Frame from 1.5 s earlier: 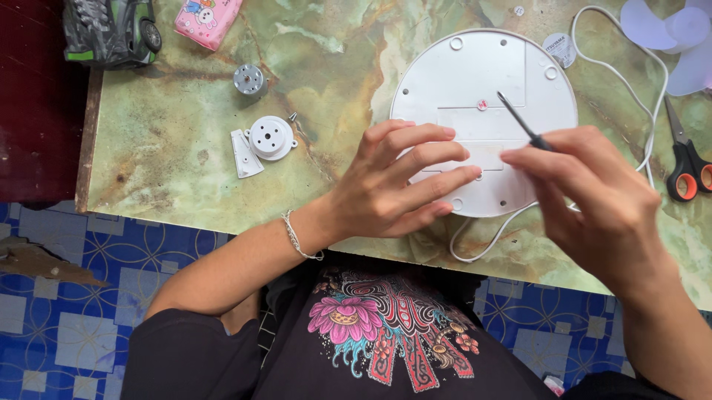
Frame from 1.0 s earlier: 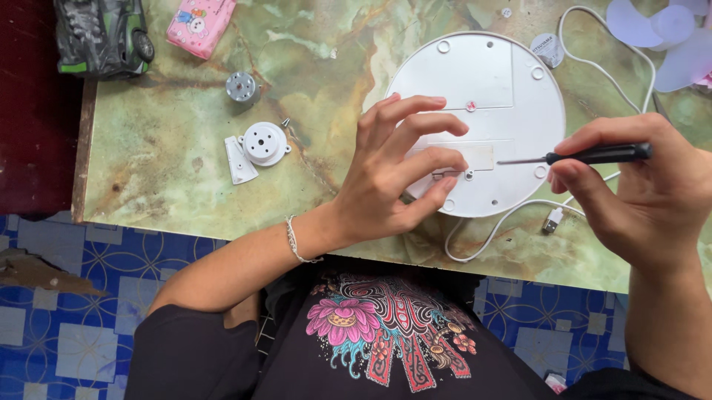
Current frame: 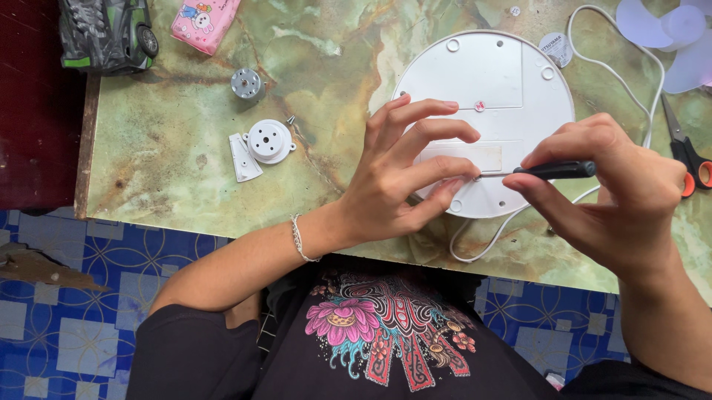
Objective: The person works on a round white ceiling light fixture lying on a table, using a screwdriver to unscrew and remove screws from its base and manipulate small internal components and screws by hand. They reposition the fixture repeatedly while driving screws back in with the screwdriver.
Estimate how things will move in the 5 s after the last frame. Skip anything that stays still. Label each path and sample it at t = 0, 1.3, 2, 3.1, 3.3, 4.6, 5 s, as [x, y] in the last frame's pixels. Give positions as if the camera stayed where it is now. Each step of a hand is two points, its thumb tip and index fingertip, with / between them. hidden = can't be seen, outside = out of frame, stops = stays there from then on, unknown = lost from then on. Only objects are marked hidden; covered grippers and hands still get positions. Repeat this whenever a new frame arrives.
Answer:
black-handled screwdriver: [534, 171] [534, 161] [523, 157] [523, 155] [523, 168] [535, 155] [517, 167]
left hand: [457, 183]/[470, 175] [488, 180]/[483, 168] [494, 179]/[487, 165] [507, 180]/[498, 162] [507, 185]/[503, 168] [514, 174]/[501, 156] [505, 181]/[506, 165]
right hand: [504, 173]/[541, 150] [534, 150]/[568, 127] [515, 145]/[557, 121] [508, 153]/[554, 130] [511, 172]/[532, 139] [506, 157]/[552, 142] [512, 165]/[538, 152]

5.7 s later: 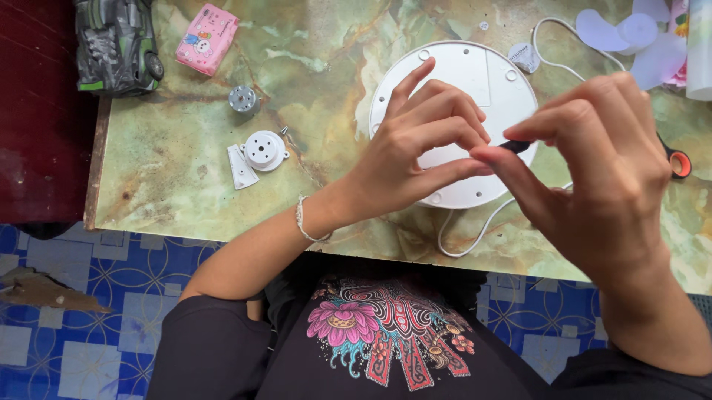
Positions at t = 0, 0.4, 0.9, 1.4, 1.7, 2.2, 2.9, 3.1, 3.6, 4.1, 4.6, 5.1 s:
black-handled screwdriver: [508, 147] [484, 166] [507, 150] [488, 172] [492, 157] [493, 153] [495, 148] [483, 168] [487, 158] [479, 166] [473, 168] [468, 169]
left hand: [485, 172]/[479, 156] [479, 174]/[487, 160] [480, 168]/[476, 154] [473, 184]/[480, 160] [479, 176]/[484, 157] [481, 186]/[483, 167] [477, 172]/[474, 157] [477, 184]/[478, 163] [485, 193]/[481, 157] [475, 180]/[479, 168] [480, 182]/[475, 153] [474, 187]/[470, 170]
right hand: [483, 151]/[518, 124] [491, 157]/[497, 141] [478, 160]/[515, 143] [496, 183]/[508, 157] [471, 172]/[512, 155] [512, 173]/[491, 158] [478, 171]/[503, 131] [503, 176]/[490, 141] [496, 164]/[532, 157] [526, 191]/[483, 160] [484, 169]/[485, 150] [512, 190]/[470, 148]

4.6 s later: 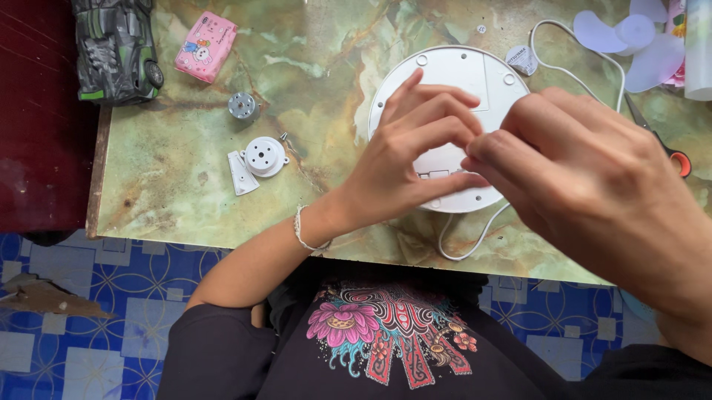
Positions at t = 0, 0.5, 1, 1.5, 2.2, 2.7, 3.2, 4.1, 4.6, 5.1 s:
black-handled screwdriver: [473, 168] [468, 170] [485, 151] [457, 173] [471, 164] [482, 160] [477, 162] [467, 166] [489, 161] [485, 157]
left hand: [481, 182]/[474, 154] [475, 188]/[470, 171] [474, 176]/[474, 157] [435, 195]/[450, 86] [434, 195]/[449, 92] [434, 195]/[449, 96] [434, 198]/[449, 97] [437, 193]/[450, 92] stops
right hand: [484, 170]/[484, 150] [512, 190]/[469, 149] [477, 167]/[506, 148] [526, 181]/[487, 156] [483, 164]/[523, 162] [522, 180]/[486, 154] [514, 178]/[476, 162] [483, 169]/[517, 160] [522, 183]/[485, 157] [521, 181]/[503, 162]

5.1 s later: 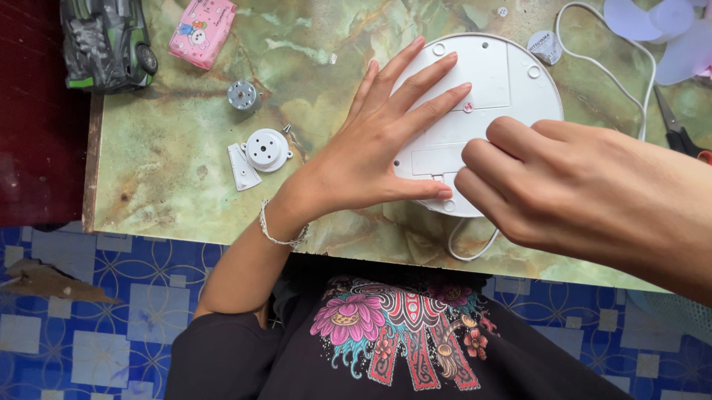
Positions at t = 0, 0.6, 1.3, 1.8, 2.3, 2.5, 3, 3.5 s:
black-handled screwdriver: [499, 163] [494, 158] hidden hidden [477, 166] [496, 156] [500, 160] hidden
left hand: [447, 202]/[467, 89] [445, 202]/[465, 90] [445, 203]/[463, 92] [443, 204]/[462, 94] [439, 188]/[455, 85] [435, 189]/[451, 85] [429, 166]/[441, 65] [432, 174]/[442, 63]
right hand: [539, 189]/[519, 168] [519, 181]/[530, 154] [522, 191]/[504, 173] [530, 196]/[514, 176] [498, 164]/[536, 154] [527, 170]/[524, 146] [532, 184]/[488, 156] [533, 190]/[507, 170]

